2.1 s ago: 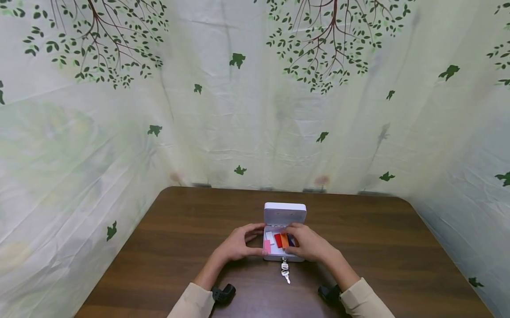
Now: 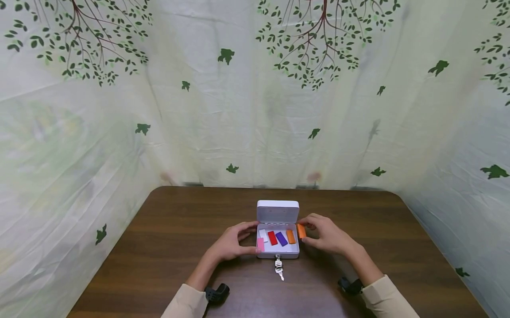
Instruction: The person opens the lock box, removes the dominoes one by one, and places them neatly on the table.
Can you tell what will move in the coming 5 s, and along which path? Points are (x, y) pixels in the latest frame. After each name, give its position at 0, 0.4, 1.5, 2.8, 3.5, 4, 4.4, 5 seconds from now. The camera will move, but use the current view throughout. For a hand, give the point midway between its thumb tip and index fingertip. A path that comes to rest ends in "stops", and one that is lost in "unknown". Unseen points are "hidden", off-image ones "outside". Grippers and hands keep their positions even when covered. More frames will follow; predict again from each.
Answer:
right hand: (293, 232) (297, 232) (298, 235) (298, 234) (293, 232) (285, 230) (278, 234) (270, 236)

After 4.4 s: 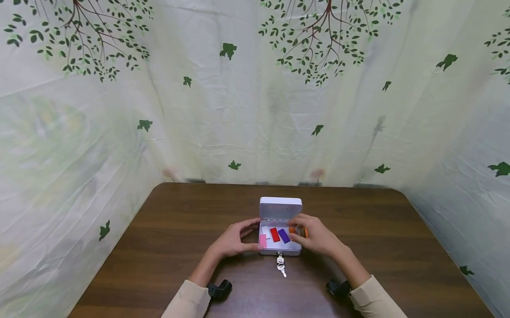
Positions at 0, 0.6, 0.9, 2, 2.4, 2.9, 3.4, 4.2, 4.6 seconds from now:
right hand: (281, 231) (272, 233) (268, 235) (257, 240) (257, 241) (257, 240) (259, 239) (259, 235) (260, 234)

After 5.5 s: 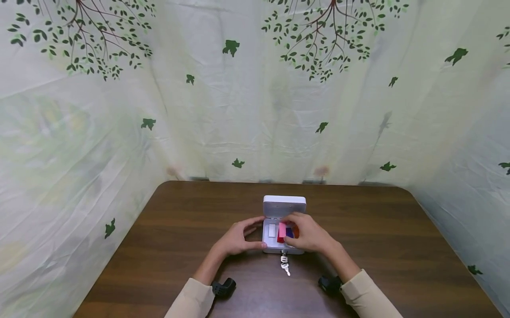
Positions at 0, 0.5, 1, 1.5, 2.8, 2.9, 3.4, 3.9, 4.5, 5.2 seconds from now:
pink domino: (282, 230) (286, 230) (295, 230) (302, 228) (323, 229) stops
right hand: (275, 231) (279, 232) (287, 231) (295, 229) (317, 229) (317, 230) stops

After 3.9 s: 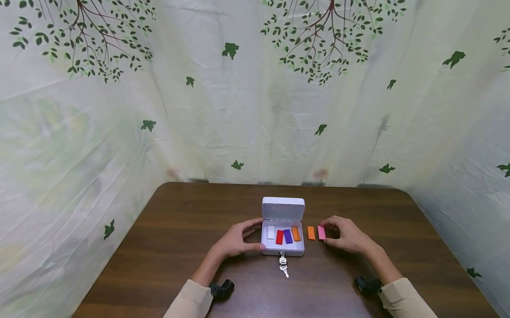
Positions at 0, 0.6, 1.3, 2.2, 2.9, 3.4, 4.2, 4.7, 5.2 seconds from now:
right hand: (314, 233) (313, 234) (313, 234) (310, 228) (300, 223) (292, 225) (277, 230) (272, 233) (272, 238)

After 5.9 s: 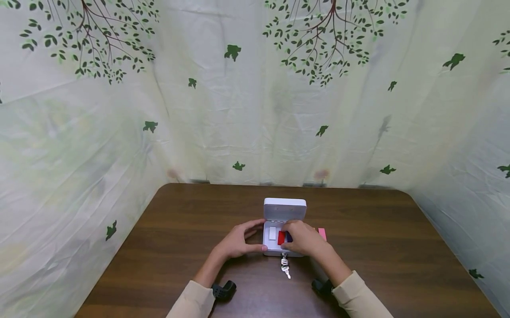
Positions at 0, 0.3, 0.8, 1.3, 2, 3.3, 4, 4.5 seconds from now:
red domino: (282, 238) (282, 237) (280, 237) (282, 236) (286, 235) (303, 230) (318, 228) (328, 230)
right hand: (273, 239) (273, 240) (272, 238) (273, 236) (278, 236) (295, 231) (309, 230) (320, 231)

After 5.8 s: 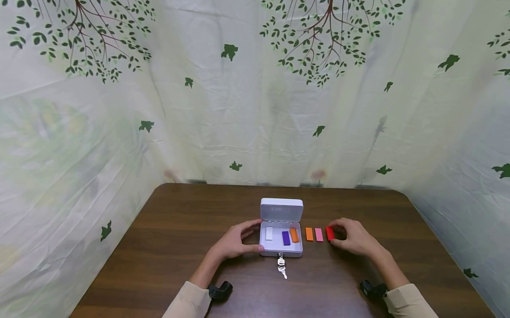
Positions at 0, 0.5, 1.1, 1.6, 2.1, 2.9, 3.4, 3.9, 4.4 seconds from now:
right hand: (323, 234) (322, 235) (322, 235) (320, 233) (309, 228) (284, 228) (272, 231) (267, 233) (263, 235)

